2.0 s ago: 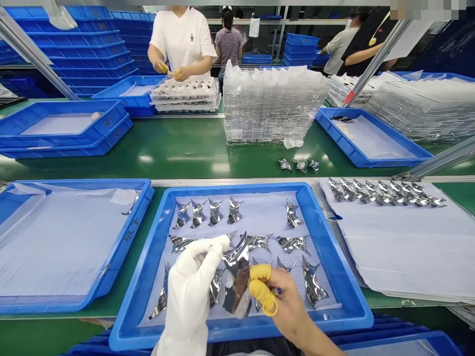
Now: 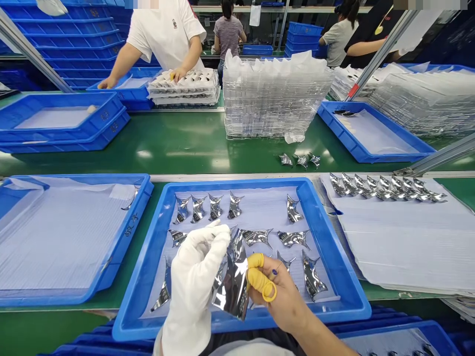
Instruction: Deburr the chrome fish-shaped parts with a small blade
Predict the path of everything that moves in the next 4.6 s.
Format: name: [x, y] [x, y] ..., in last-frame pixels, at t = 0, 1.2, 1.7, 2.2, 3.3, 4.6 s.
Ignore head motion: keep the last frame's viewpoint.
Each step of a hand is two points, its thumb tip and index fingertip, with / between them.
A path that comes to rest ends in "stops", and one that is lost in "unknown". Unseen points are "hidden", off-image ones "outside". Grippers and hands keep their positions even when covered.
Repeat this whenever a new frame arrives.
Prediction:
chrome fish-shaped part: [232, 277] [239, 283] [240, 279] [246, 266] [230, 224] [254, 197]
small blade with blue end: [273, 274] [272, 271] [275, 281] [277, 284] [257, 248] [277, 213]
right hand: [247, 271]/[249, 281] [239, 257]/[248, 278] [242, 281]/[254, 289] [250, 280]/[259, 297] [240, 235]/[236, 241] [248, 205]/[252, 202]

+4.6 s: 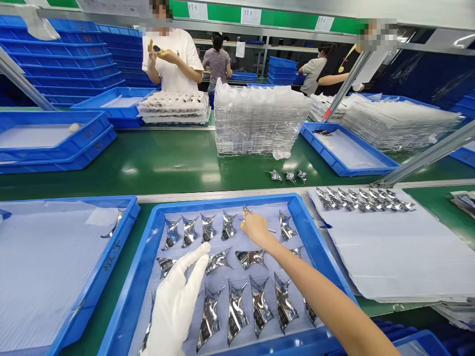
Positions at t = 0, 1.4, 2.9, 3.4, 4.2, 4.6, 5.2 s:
chrome fish-shaped part: [247, 216] [248, 227] stops
chrome fish-shaped part: [286, 226] [235, 287] [243, 289] [237, 312] [238, 309] [235, 313] [231, 306]
small blade with blue end: [271, 230] hidden [273, 319] [282, 318] [279, 298] [279, 304] [274, 302]
left hand: [207, 255]/[206, 247] [219, 266]/[226, 267] [226, 291]/[229, 283] [217, 270]/[219, 261] [229, 265]/[219, 255] [227, 261]/[220, 252] [222, 259]/[213, 250]
right hand: [241, 224]/[245, 220] [257, 312]/[239, 317] [251, 308]/[255, 331] [248, 312]/[261, 333] [254, 298]/[253, 309] [249, 303]/[253, 317] [242, 314]/[249, 314]

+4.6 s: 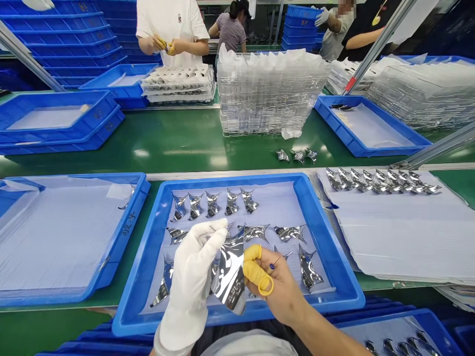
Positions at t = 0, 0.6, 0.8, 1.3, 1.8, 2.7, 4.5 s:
chrome fish-shaped part: [231, 272] [227, 267] [228, 273] [230, 275] [235, 267] [233, 253] [267, 196]
small blade with blue end: [272, 267] [266, 264] [268, 261] [266, 255] [272, 264] hidden hidden
left hand: [224, 228]/[220, 222] [220, 226]/[213, 220] [223, 245]/[224, 228] unknown
right hand: [242, 263]/[247, 276] [234, 271]/[243, 273] [234, 262]/[246, 274] [229, 250]/[241, 262] [243, 263]/[253, 275] [257, 271]/[248, 282] [262, 201]/[266, 198]

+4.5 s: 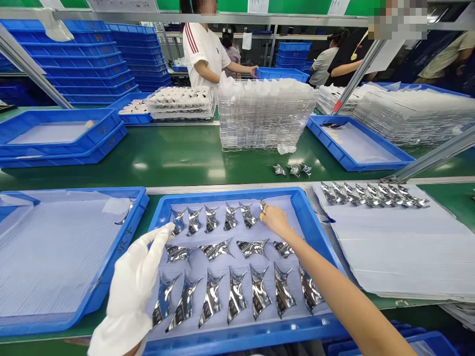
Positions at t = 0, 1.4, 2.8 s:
chrome fish-shaped part: [179, 254] [242, 342] [235, 321]
small blade with blue end: hidden [279, 313] [267, 332]
left hand: [161, 236]/[165, 227] [230, 284]/[234, 277] [208, 328]/[219, 316]
right hand: [259, 215]/[264, 212] [248, 319]/[245, 327] [243, 310]/[233, 323]

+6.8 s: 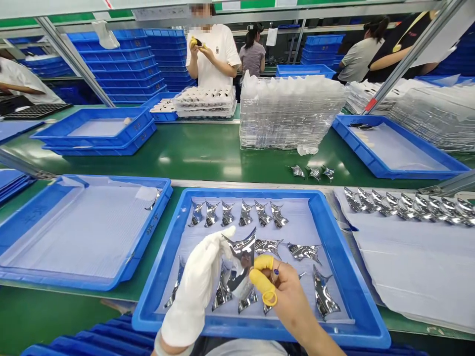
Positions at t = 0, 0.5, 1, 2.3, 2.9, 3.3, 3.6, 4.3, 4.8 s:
chrome fish-shaped part: [241, 263] [243, 273] [242, 266] [241, 259] [240, 266] [235, 262] [237, 267] [239, 270] [241, 273]
small blade with blue end: [275, 273] [274, 278] [274, 288] [263, 305] [253, 326] hidden hidden hidden hidden
left hand: [220, 243]/[226, 231] [240, 253]/[229, 231] unknown
right hand: [241, 274]/[255, 282] [247, 280]/[257, 292] [252, 278]/[258, 299] [256, 277]/[242, 288] [250, 292]/[239, 294] [265, 275]/[245, 263] [256, 280]/[239, 293] [259, 282]/[236, 277] [260, 281]/[244, 299]

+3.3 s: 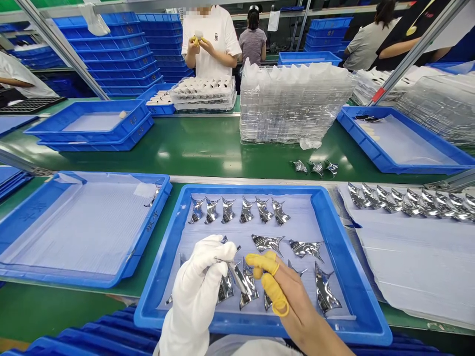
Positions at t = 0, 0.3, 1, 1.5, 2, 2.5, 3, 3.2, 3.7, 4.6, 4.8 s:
chrome fish-shaped part: [236, 270] [238, 274] [240, 277] [242, 281] stops
left hand: [220, 261]/[230, 256] [222, 264]/[231, 256] [223, 267]/[232, 253] [228, 271]/[235, 254] [230, 269]/[237, 256] [227, 273]/[229, 262] [231, 275]/[232, 262] [227, 272]/[227, 263] [229, 269]/[232, 258] [231, 267]/[234, 254] [233, 268]/[234, 255]
right hand: [268, 279]/[246, 265] [259, 284]/[240, 296] [261, 285]/[237, 282] [262, 284]/[245, 304] [257, 281]/[241, 302] [261, 288]/[259, 321] [258, 286]/[234, 287] [262, 284]/[235, 288] [259, 285]/[233, 284] [257, 280]/[231, 275] [255, 279]/[236, 296]

